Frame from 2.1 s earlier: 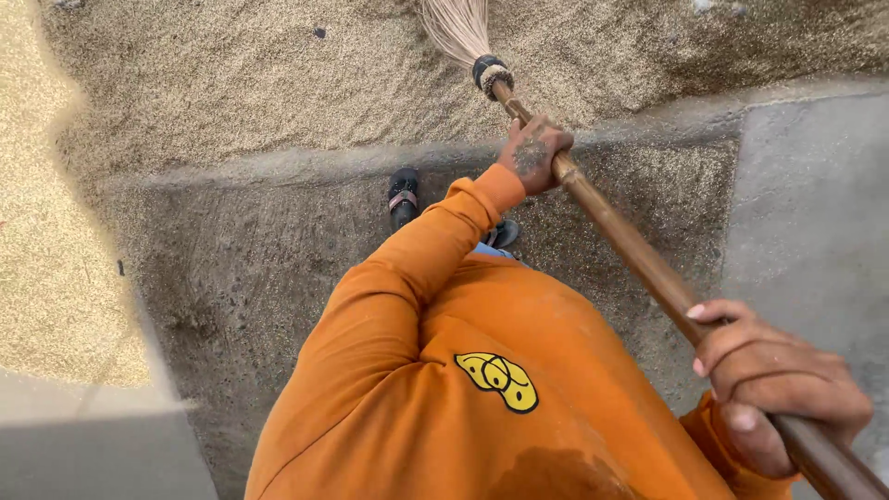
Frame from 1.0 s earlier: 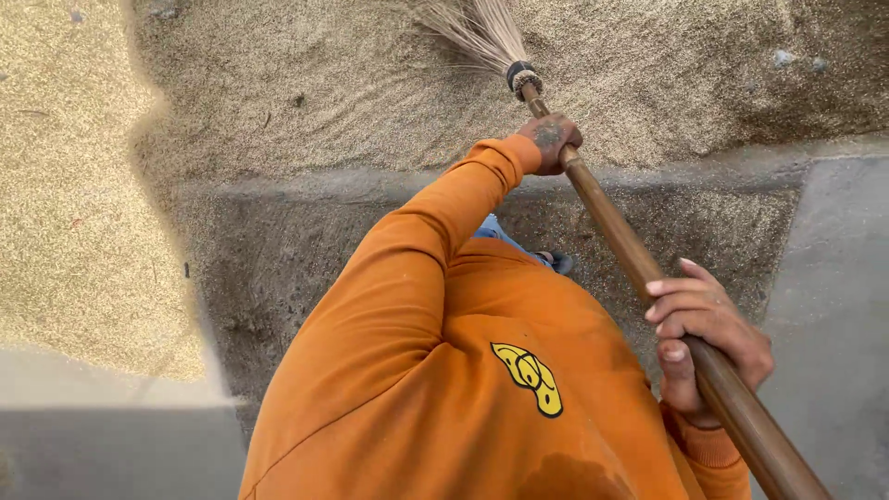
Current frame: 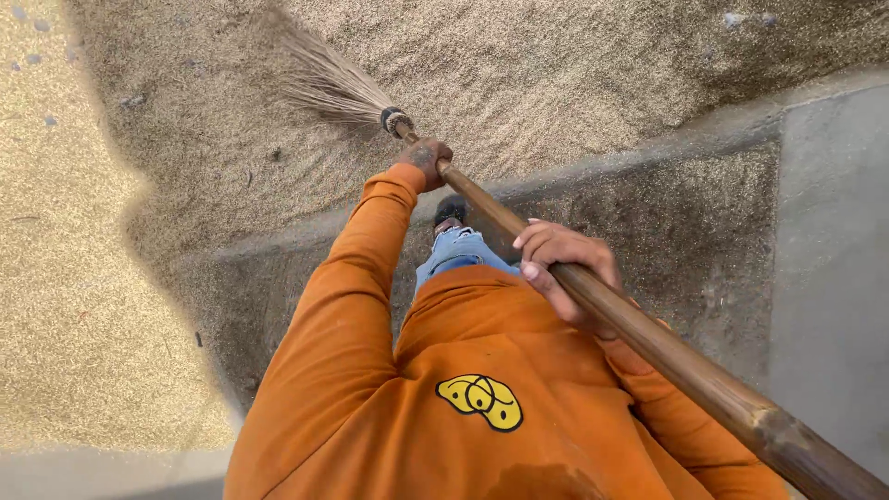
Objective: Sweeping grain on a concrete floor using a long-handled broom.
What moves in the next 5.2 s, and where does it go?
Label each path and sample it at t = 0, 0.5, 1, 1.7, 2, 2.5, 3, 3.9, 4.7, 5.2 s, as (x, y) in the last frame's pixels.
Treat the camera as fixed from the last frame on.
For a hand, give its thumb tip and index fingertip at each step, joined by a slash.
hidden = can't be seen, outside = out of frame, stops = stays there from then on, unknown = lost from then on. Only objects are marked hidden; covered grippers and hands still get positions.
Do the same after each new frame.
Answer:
long bamboo-handled broom: (493, 210) (615, 219) (464, 227) (556, 234) (606, 261) (452, 310) (581, 315) (593, 373) (587, 337) (554, 379)
left hand: (445, 176)/(445, 167) (582, 183)/(584, 166) (390, 177)/(382, 172) (530, 188)/(526, 181) (579, 229)/(584, 206) (416, 282)/(406, 280) (544, 243)/(542, 232) (546, 295)/(543, 280) (532, 267)/(534, 254) (504, 298)/(500, 286)
right hand: (521, 271)/(532, 278) (708, 419)/(706, 421) (556, 318)/(569, 314) (605, 338)/(607, 344) (711, 446)/(701, 440) (550, 386)/(567, 387) outside outside (653, 474)/(664, 481) outside

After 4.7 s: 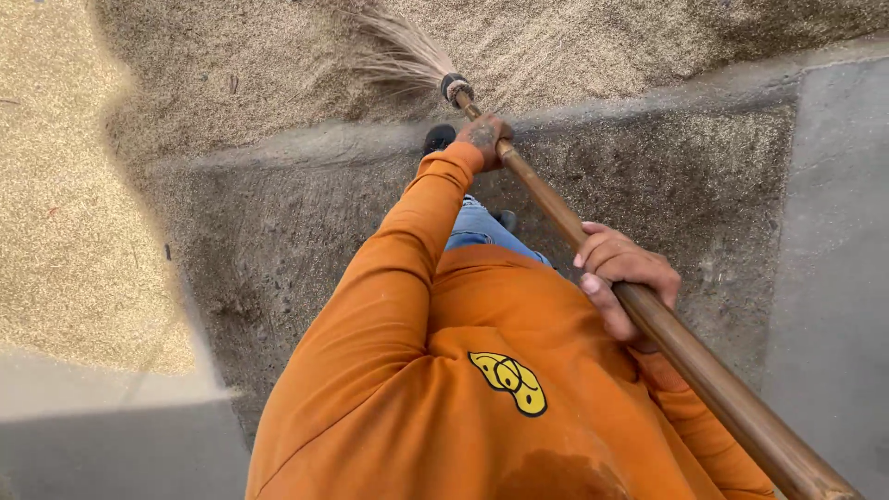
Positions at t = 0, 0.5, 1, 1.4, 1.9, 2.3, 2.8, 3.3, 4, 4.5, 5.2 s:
long bamboo-handled broom: (545, 196) (490, 195) (373, 83) (468, 6) outside outside outside outside outside outside outside
left hand: (504, 158)/(507, 145) (460, 158)/(457, 143) (363, 102)/(355, 97) (473, 22)/(478, 10) outside (268, 39)/(255, 36) (389, 21)/(389, 15) (464, 7)/outside outside outside (413, 8)/outside
right hand: (584, 276)/(597, 286) (611, 358)/(623, 358) (378, 50)/(390, 64) outside (612, 112)/(610, 136) outside outside outside/(398, 34) outside outside (438, 124)/(504, 189)

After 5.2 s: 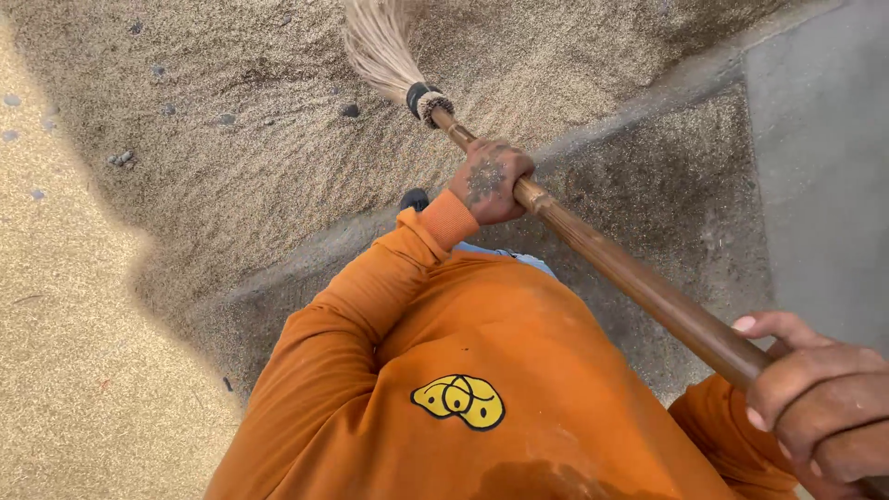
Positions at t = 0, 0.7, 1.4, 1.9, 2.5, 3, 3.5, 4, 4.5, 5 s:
long bamboo-handled broom: (558, 219) (582, 309) (574, 344) (621, 346) (484, 326) (548, 197) (538, 278) (647, 311) (498, 341) (532, 265)
left hand: (532, 197)/(524, 179) (518, 252)/(509, 252) (515, 309)/(507, 293) (589, 305)/(585, 284) (467, 288)/(456, 283) (560, 232)/(557, 221) (539, 281)/(531, 271) (599, 256)/(597, 244) (436, 306)/(428, 302) (498, 216)/(495, 206)
right hand: (789, 443)/(802, 441) (723, 443)/(717, 428) (740, 436)/(732, 438) outside (650, 391)/(654, 391) (691, 198)/(696, 206) (759, 248)/(766, 251) outside (667, 427)/(674, 416) (618, 399)/(630, 409)

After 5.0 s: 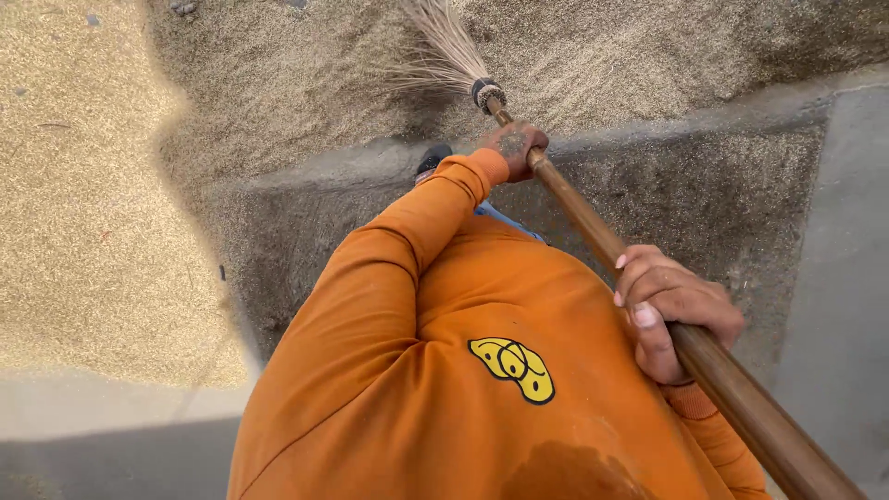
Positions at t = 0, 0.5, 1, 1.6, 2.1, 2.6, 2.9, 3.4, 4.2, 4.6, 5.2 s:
long bamboo-handled broom: (569, 200) (638, 250) (447, 242) (404, 255) (488, 279) (474, 302) (519, 283) (590, 296) (540, 289) (538, 302) (444, 257)
left hand: (540, 165)/(540, 154) (609, 234)/(614, 215) (395, 218)/(392, 211) (394, 244)/(391, 236) (480, 224)/(483, 208) (443, 268)/(436, 262) (486, 234)/(482, 228) (564, 231)/(569, 218) (515, 229)/(514, 220) (515, 248)/(517, 234) (419, 221)/(414, 211)
right hand: (643, 302)/(649, 321) (830, 477)/(816, 471) (522, 274)/(515, 279) (582, 326)/(549, 330) outside/(566, 498) (568, 400)/(580, 404) (576, 380)/(582, 388) outside (573, 407)/(578, 417) outside (500, 357)/(502, 366)

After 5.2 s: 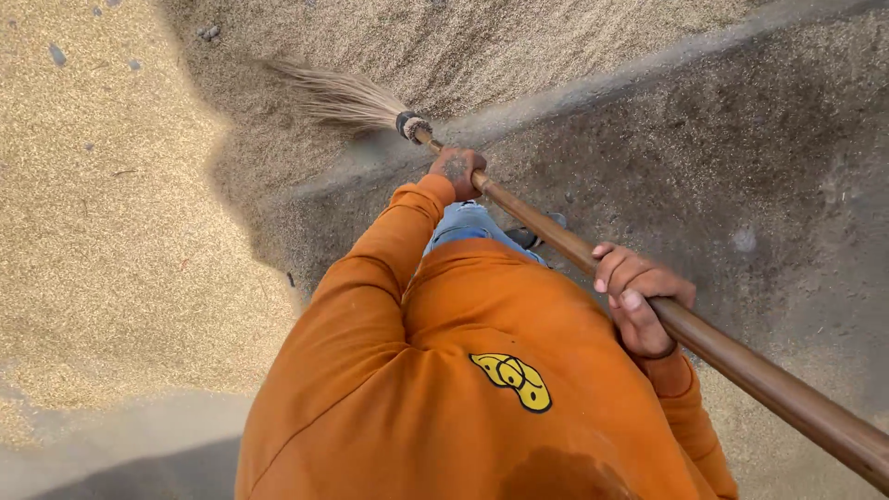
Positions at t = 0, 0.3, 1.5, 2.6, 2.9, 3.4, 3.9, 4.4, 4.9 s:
long bamboo-handled broom: (525, 214) (596, 202) (578, 234) (457, 259) (589, 260) (514, 279) (481, 295) (549, 239) (441, 219)
left hand: (482, 190)/(475, 181) (558, 149)/(552, 131) (558, 212)/(557, 202) (424, 254)/(416, 244) (563, 210)/(563, 200) (472, 241)/(471, 229) (422, 262)/(419, 258) (551, 191)/(553, 178) (403, 206)/(398, 192)
right hand: (628, 294)/(630, 304) (683, 353)/(679, 358) (745, 403)/(721, 383) (623, 288)/(602, 291) (715, 460)/(705, 438) (604, 380)/(603, 377) (564, 363)/(561, 365) (629, 460)/(620, 446) (510, 253)/(510, 260)

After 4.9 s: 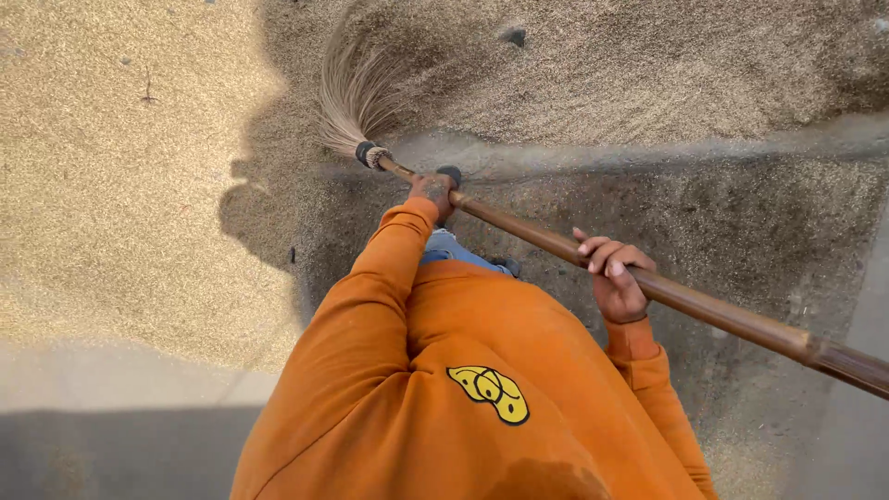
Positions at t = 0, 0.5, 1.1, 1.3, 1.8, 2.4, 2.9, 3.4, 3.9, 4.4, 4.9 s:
long bamboo-handled broom: (514, 226) (492, 231) (689, 224) (641, 206) (403, 148) (697, 213) (479, 225) (654, 263) (552, 259) (521, 238) (602, 254)
left hand: (457, 208)/(455, 193) (441, 213)/(433, 205) (677, 207)/(691, 194) (636, 193)/(646, 176) (345, 146)/(341, 140) (672, 210)/(681, 192) (418, 217)/(410, 208) (634, 266)/(619, 254) (493, 227)/(493, 221) (428, 216)/(421, 197) (549, 214)/(555, 201)
right hand: (616, 268)/(609, 276) (650, 267)/(626, 273) (767, 458)/(744, 442) (747, 419)/(729, 414) (499, 153)/(493, 158) outside (597, 239)/(587, 243) outside/(875, 417) (673, 315)/(663, 323) (669, 263)/(653, 273) (750, 395)/(740, 389)

